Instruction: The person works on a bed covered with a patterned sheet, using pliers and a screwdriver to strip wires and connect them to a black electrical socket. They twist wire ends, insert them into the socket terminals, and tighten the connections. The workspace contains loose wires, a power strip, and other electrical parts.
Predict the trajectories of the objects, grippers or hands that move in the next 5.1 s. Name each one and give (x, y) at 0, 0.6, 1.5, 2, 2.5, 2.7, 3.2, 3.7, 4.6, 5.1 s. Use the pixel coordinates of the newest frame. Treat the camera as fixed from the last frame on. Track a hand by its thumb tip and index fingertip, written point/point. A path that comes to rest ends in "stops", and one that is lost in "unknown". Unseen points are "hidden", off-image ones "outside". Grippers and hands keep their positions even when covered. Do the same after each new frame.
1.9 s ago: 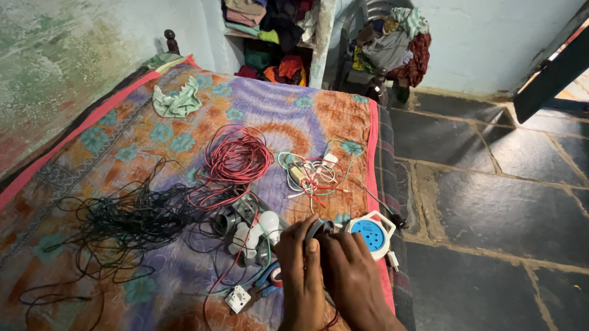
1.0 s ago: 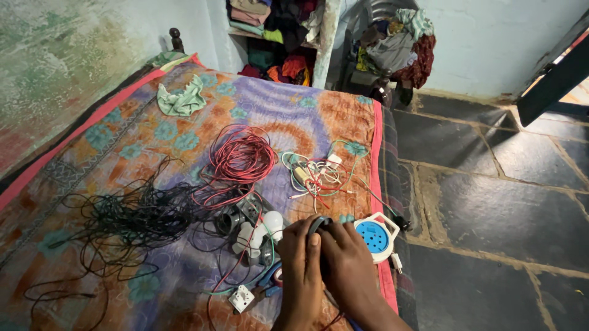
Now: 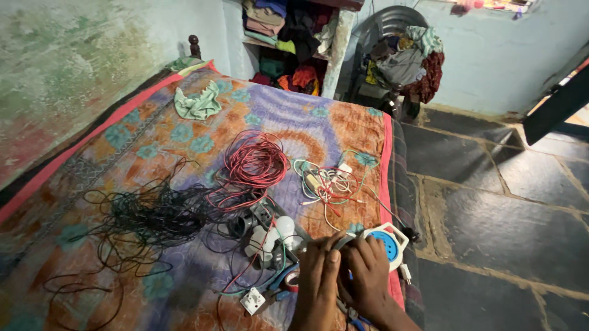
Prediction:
black round lamp socket: (342, 245) (352, 239) (351, 236) (343, 235) (346, 242) (351, 243) (357, 241) (344, 236) (356, 239) (355, 239)
left hand: (334, 253)/(342, 234) (347, 246)/(347, 231) (352, 243)/(349, 225) (340, 241)/(339, 227) (344, 246)/(346, 234) (348, 249)/(350, 236) (350, 246)/(354, 236) (327, 229)/(343, 219) (345, 238)/(357, 230) (341, 238)/(354, 234)
right hand: (337, 264)/(340, 249) (349, 257)/(351, 242) (347, 253)/(350, 241) (341, 259)/(345, 243) (343, 262)/(346, 253) (347, 264)/(352, 253) (355, 254)/(357, 242) (368, 247)/(367, 239) (347, 259)/(354, 247) (350, 254)/(356, 245)

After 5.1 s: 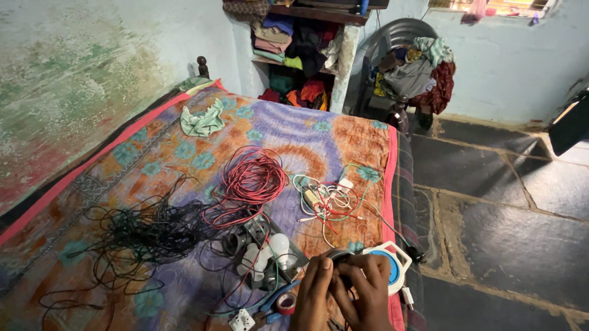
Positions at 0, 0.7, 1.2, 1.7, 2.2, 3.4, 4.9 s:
black round lamp socket: (339, 260) (338, 260) (340, 264) (345, 265) (352, 266) (408, 198) (327, 252)
red and black twin wire: (239, 283) (239, 283) (239, 283) (239, 283) (239, 283) (335, 294) (237, 279)
left hand: (324, 259)/(341, 255) (330, 261)/(339, 247) (331, 264)/(340, 250) (337, 270)/(345, 254) (340, 269)/(350, 258) (338, 248)/(333, 228) (325, 263)/(327, 243)
right hand: (332, 277)/(338, 267) (337, 275)/(336, 265) (342, 279)/(340, 269) (337, 284)/(345, 277) (344, 278)/(348, 269) (405, 216)/(412, 210) outside

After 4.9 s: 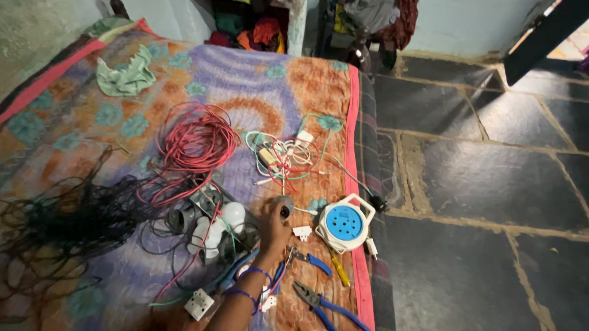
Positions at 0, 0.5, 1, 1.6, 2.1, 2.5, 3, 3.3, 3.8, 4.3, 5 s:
black round lamp socket: (283, 211) (280, 207) (274, 199) (280, 211) stops
red and black twin wire: (189, 265) (189, 265) (189, 265) (189, 265) (189, 265) (189, 265) (189, 265) (189, 265) (182, 226) (161, 194) outside
left hand: (284, 221)/(284, 201) (279, 218)/(271, 197) (269, 225)/(266, 209) (288, 269)/(286, 258) (287, 276)/(292, 258) (286, 280)/(286, 265) (221, 238)/(208, 208) (218, 243)/(210, 214) (197, 231)/(180, 206) (178, 200)/(180, 199) (140, 115)/(149, 108)
right hand: (345, 281)/(343, 280) (344, 279)/(343, 271) (301, 261)/(297, 248) (286, 219)/(288, 206) (281, 219)/(276, 207) (283, 227)/(280, 201) (269, 268)/(258, 240) (268, 284)/(263, 265) (279, 273)/(266, 255) (270, 274)/(265, 254) (267, 186)/(256, 143)

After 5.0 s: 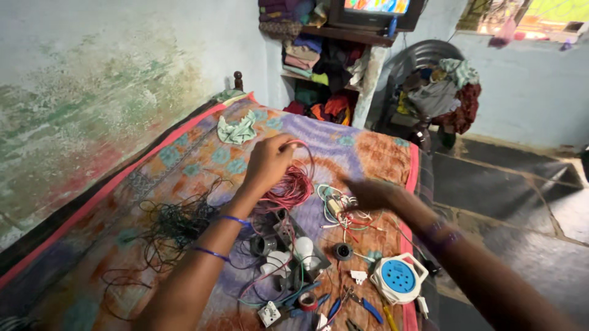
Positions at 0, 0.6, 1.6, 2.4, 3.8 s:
black round lamp socket: (342, 251) (342, 251) (342, 251) hidden (221, 226)
red and black twin wire: (298, 143) (344, 123) (358, 87) (394, 99) (298, 159)
left hand: (293, 148)/(297, 145) (297, 158)/(292, 154) (344, 93)/(342, 82) (267, 74)/(279, 106) (176, 136)/(188, 153)
right hand: (347, 214)/(344, 181) (411, 72)/(398, 83) (372, 75)/(371, 95) outside (412, 159)/(415, 158)

